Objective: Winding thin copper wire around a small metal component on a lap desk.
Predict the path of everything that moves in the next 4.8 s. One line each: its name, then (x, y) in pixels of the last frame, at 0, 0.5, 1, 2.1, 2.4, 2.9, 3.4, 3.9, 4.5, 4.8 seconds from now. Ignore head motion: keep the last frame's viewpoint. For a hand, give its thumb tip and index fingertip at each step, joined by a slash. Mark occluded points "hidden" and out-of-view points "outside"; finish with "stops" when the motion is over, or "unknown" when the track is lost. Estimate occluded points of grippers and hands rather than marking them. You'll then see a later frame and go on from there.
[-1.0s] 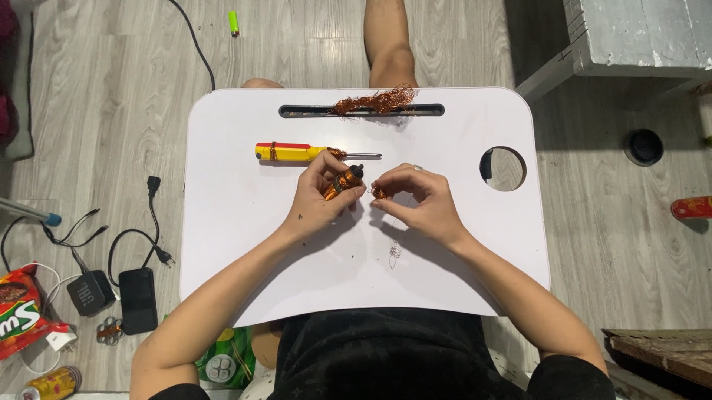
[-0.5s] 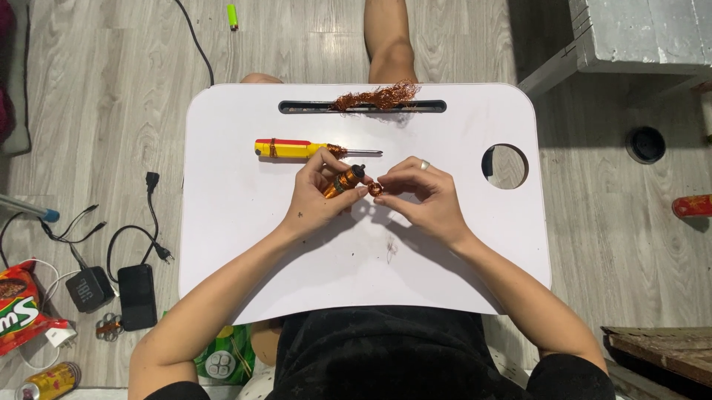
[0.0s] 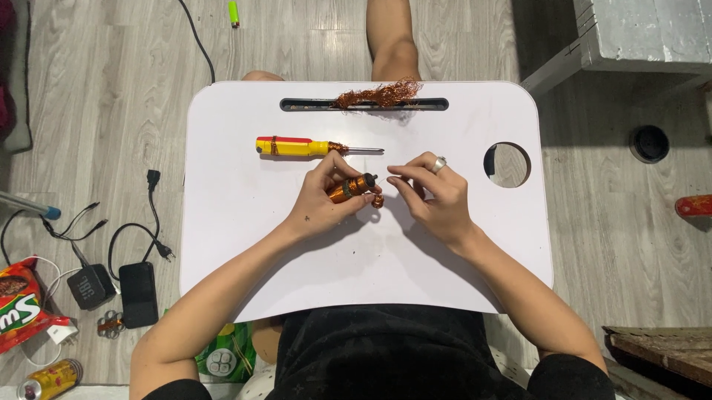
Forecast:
copper-wound motor armature: (350, 188) (346, 169) (344, 172) (339, 183) (340, 185) (344, 189) (352, 190) (352, 191) stops
small copper wire coil ring: (377, 201) (380, 176) (359, 179) (359, 178) (361, 178) (367, 187) (370, 188) (386, 192) (390, 198) (390, 198)
left hand: (373, 197)/(357, 176) (357, 172)/(349, 161) (350, 164)/(339, 157) (352, 166)/(335, 162) (352, 167)/(336, 162) (353, 173)/(338, 168) (364, 177)/(349, 172) (360, 177)/(357, 153) (372, 203)/(366, 176) (371, 194)/(365, 177)
right hand: (393, 175)/(390, 169) (398, 174)/(397, 179) (376, 200)/(370, 199) (390, 186)/(383, 184) (370, 210)/(356, 203) (381, 199)/(384, 204) (367, 192)/(371, 178) (378, 189)/(379, 186) (381, 202)/(379, 192) (382, 205)/(380, 193)

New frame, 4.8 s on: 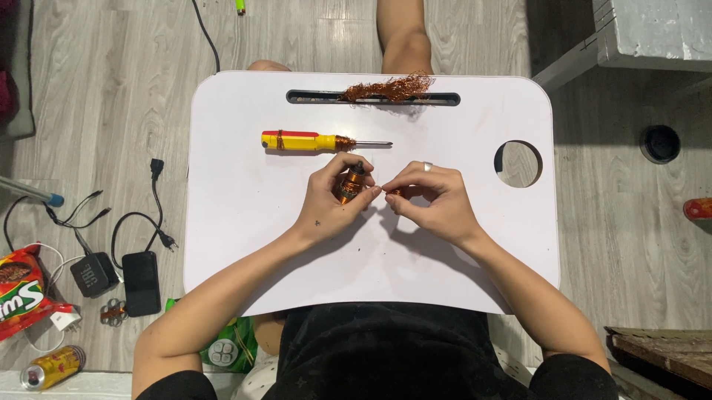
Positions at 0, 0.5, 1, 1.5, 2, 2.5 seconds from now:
small copper wire coil ring: (395, 192) (386, 195) (381, 197) (379, 199) (378, 198) (378, 188)
left hand: (376, 187)/(370, 170) (372, 194)/(363, 174) (382, 207)/(361, 175) (380, 206)/(363, 179) (376, 204)/(364, 177) (375, 196)/(365, 171)
right hand: (387, 199)/(385, 187) (385, 202)/(384, 187) (381, 194)/(376, 188) (396, 181)/(388, 189) (437, 151)/(432, 152) (406, 173)/(410, 144)

